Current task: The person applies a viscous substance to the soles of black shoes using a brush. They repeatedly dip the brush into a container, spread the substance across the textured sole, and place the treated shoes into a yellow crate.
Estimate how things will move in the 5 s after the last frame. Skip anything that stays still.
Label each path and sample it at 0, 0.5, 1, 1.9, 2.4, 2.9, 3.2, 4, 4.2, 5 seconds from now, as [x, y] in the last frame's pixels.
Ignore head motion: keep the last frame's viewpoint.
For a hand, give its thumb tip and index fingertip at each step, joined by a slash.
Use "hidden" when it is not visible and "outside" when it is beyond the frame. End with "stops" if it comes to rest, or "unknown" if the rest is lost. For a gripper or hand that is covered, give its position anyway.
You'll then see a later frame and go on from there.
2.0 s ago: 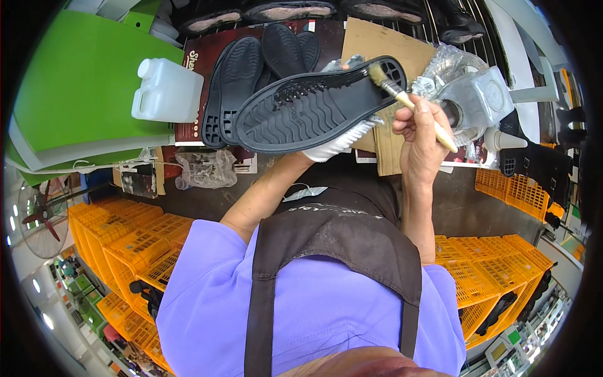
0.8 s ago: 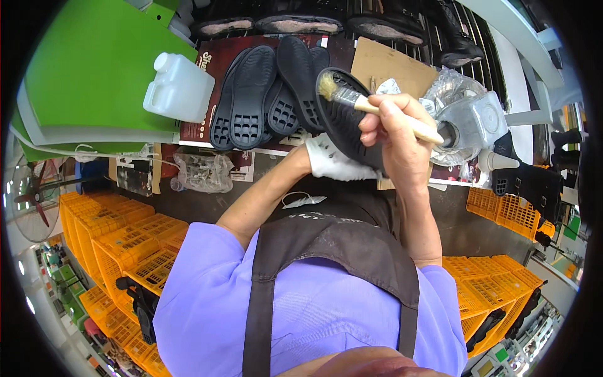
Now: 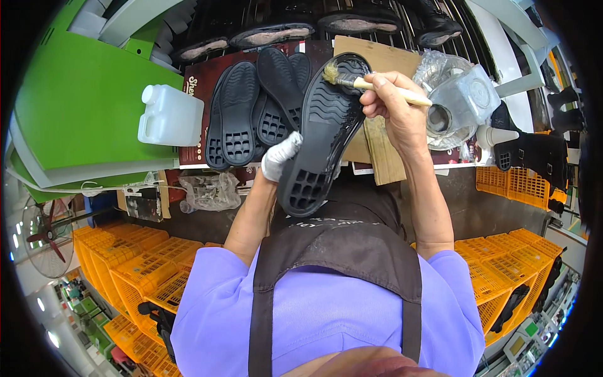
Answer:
wooden-handled glue brush: [374, 87] [351, 114] [337, 129] [337, 148] [334, 147] [341, 152] [378, 148] [355, 122] [321, 132] [312, 113]
black rubber shoe sole: [325, 132] [316, 126] [306, 117] [308, 126] [319, 153] [324, 160] [312, 154] [284, 130] [290, 132] [318, 149]
left hand: [295, 134]/[328, 133] [284, 113]/[318, 113] [277, 95]/[312, 97] [291, 96]/[316, 98] [324, 151]/[335, 147] [317, 147]/[330, 151] [294, 134]/[312, 137] [341, 127]/[332, 92] [329, 125]/[331, 102] [338, 187]/[348, 162]
right hand: [378, 79]/[366, 80] [353, 108]/[342, 110] [336, 124]/[329, 126] [348, 141]/[334, 142] [350, 144]/[334, 141] [358, 159]/[349, 151] [388, 156]/[379, 151] [363, 117]/[355, 117] [324, 127]/[318, 130] [301, 113]/[301, 116]

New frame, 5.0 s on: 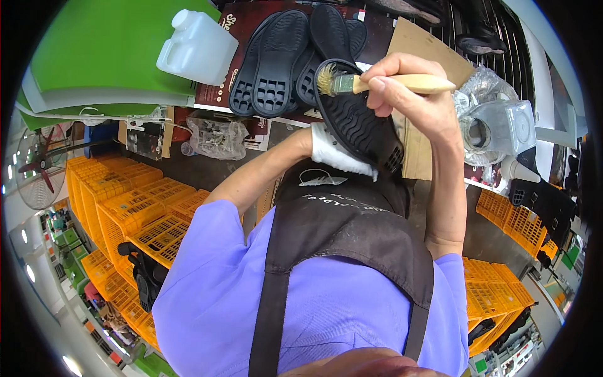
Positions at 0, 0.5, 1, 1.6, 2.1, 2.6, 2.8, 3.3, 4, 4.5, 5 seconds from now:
wooden-handled glue brush: [382, 83] [426, 89] [363, 141] [385, 135] [363, 155] [417, 56] [387, 90] [407, 84] [419, 52] [407, 80] [387, 111]
black rubber shoe sole: [358, 123] [337, 97] [343, 99] [339, 97] [340, 94] [348, 101] [335, 97] [336, 102] [338, 97] [338, 102] [336, 86]
left hand: [368, 169]/[385, 145] [316, 80]/[352, 92] [307, 76]/[345, 94] [311, 85]/[344, 92] [316, 82]/[347, 85] [330, 106]/[349, 86] [307, 85]/[345, 97] [309, 84]/[344, 94] [306, 83]/[342, 94] [302, 77]/[344, 96] [300, 81]/[336, 89]
right hand: [373, 79]/[366, 82] [427, 94]/[421, 86] [369, 151]/[362, 138] [387, 129]/[383, 118] [364, 154]/[356, 149] [411, 54]/[406, 50] [383, 104]/[376, 88] [399, 91]/[395, 77] [417, 57]/[408, 53] [405, 92]/[400, 80] [389, 107]/[380, 101]

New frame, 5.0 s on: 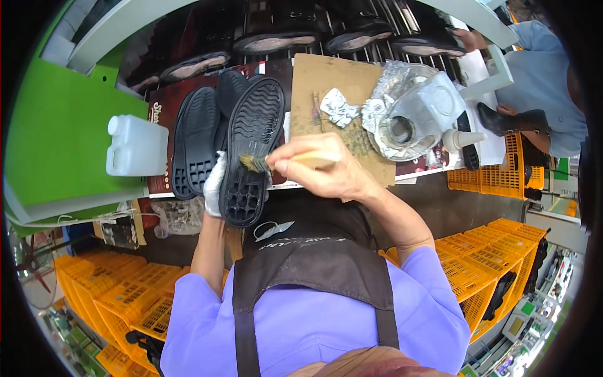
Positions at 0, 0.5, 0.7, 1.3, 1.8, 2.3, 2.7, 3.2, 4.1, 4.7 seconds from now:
wooden-handled glue brush: [285, 162] [341, 132] [388, 122] [386, 136] [382, 147] [418, 135] [412, 132] [419, 146] [428, 141] [427, 153]
black rubber shoe sole: [251, 149] [268, 150] [286, 147] hidden hidden hidden hidden hidden hidden hidden
black rubber shoe sole: [231, 92] [231, 92] [231, 92] [231, 92] [243, 112] [238, 115] [234, 117] [279, 129] [268, 126] [261, 130]
left hand: [220, 156]/[251, 151] [235, 154]/[278, 155] [250, 154]/[294, 153] unknown
right hand: [285, 159]/[278, 155] [345, 134]/[334, 129] [399, 125]/[389, 117] [400, 135]/[390, 127] [384, 141]/[376, 135] [415, 132]/[410, 127] [405, 126]/[407, 128] [415, 137]/[411, 140] [429, 140]/[424, 137] [439, 153]/[432, 149]

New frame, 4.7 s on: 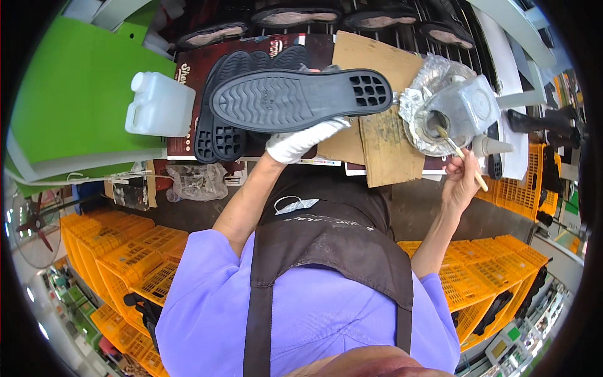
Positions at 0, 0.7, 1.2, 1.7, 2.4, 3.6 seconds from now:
wooden-handled glue brush: [459, 153] [371, 134] [405, 116] [373, 125] [337, 130] [356, 104]
black rubber shoe sole: [301, 99] [330, 117] [317, 116] [321, 116] [329, 117] [321, 133]
left hand: [337, 127]/[327, 85] [340, 115]/[345, 84] [362, 134]/[355, 90] [352, 125]/[341, 84] [354, 136]/[355, 131] [306, 125]/[331, 120]
right hand: [470, 155]/[464, 150] [375, 136]/[367, 125] [413, 114]/[403, 107] [383, 122]/[372, 115] [341, 125]/[329, 122] [353, 98]/[345, 101]

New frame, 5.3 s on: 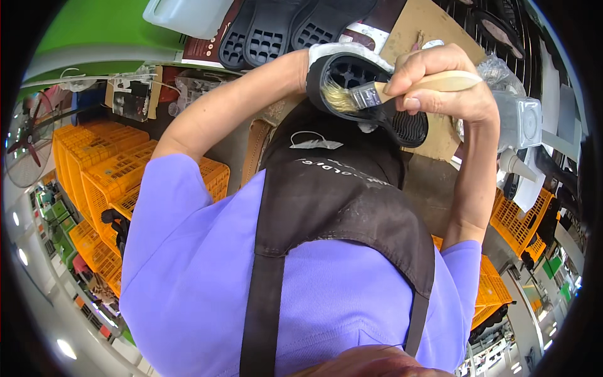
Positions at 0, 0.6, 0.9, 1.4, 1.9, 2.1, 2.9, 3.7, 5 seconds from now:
wooden-handled glue brush: [396, 89] [488, 80] [457, 76] [400, 56] [397, 32] [408, 54] [446, 44] [381, 95] [432, 48]
black rubber shoe sole: [367, 97] [347, 5] [324, 20] [350, 54] [371, 78] [365, 76] [358, 67] [352, 42] [349, 64]
left hand: [375, 74]/[390, 83] [375, 47]/[380, 20] [409, 57]/[397, 5] [378, 40]/[392, 34] [381, 130]/[402, 101] [366, 119]/[386, 89] [330, 37]/[371, 57] [340, 35]/[357, 26] [329, 34]/[364, 53]
right hand: [410, 104]/[395, 91] [502, 94]/[488, 79] [470, 79]/[458, 68] [404, 50]/[389, 47] [389, 28]/[381, 31] [409, 47]/[401, 50] [438, 51]/[435, 36] [383, 93]/[371, 93] [421, 50]/[418, 38]

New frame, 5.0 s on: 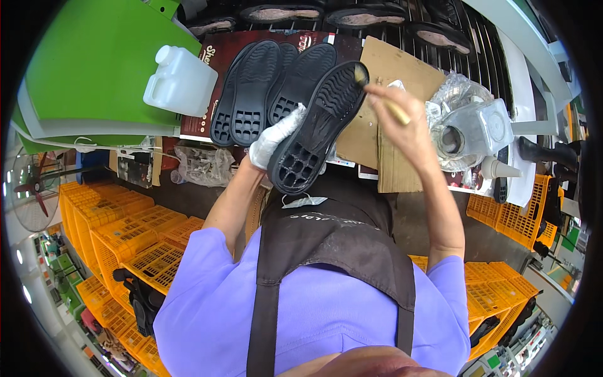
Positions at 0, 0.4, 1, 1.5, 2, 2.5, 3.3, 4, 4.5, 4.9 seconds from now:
wooden-handled glue brush: [381, 97] [363, 124] [464, 137] [434, 156] [381, 154] [261, 168] [218, 217] [287, 191] [454, 183] [474, 158]
black rubber shoe sole: [318, 127] [317, 116] [340, 111] hidden hidden hidden hidden hidden hidden hidden
black rubber shoe sole: hidden hidden hidden hidden hidden hidden hidden [138, 241] [287, 199] [316, 167]
left hand: [295, 107]/[327, 117] [286, 94]/[326, 105] [329, 133]/[354, 116] unknown
right hand: [372, 103]/[368, 92] [359, 135]/[351, 124] [471, 143]/[465, 132] [435, 153]/[428, 142] [381, 159]/[373, 147] [258, 171]/[257, 161] [213, 218]/[213, 211] [278, 196]/[271, 188] [441, 176]/[439, 164] [472, 153]/[468, 148]

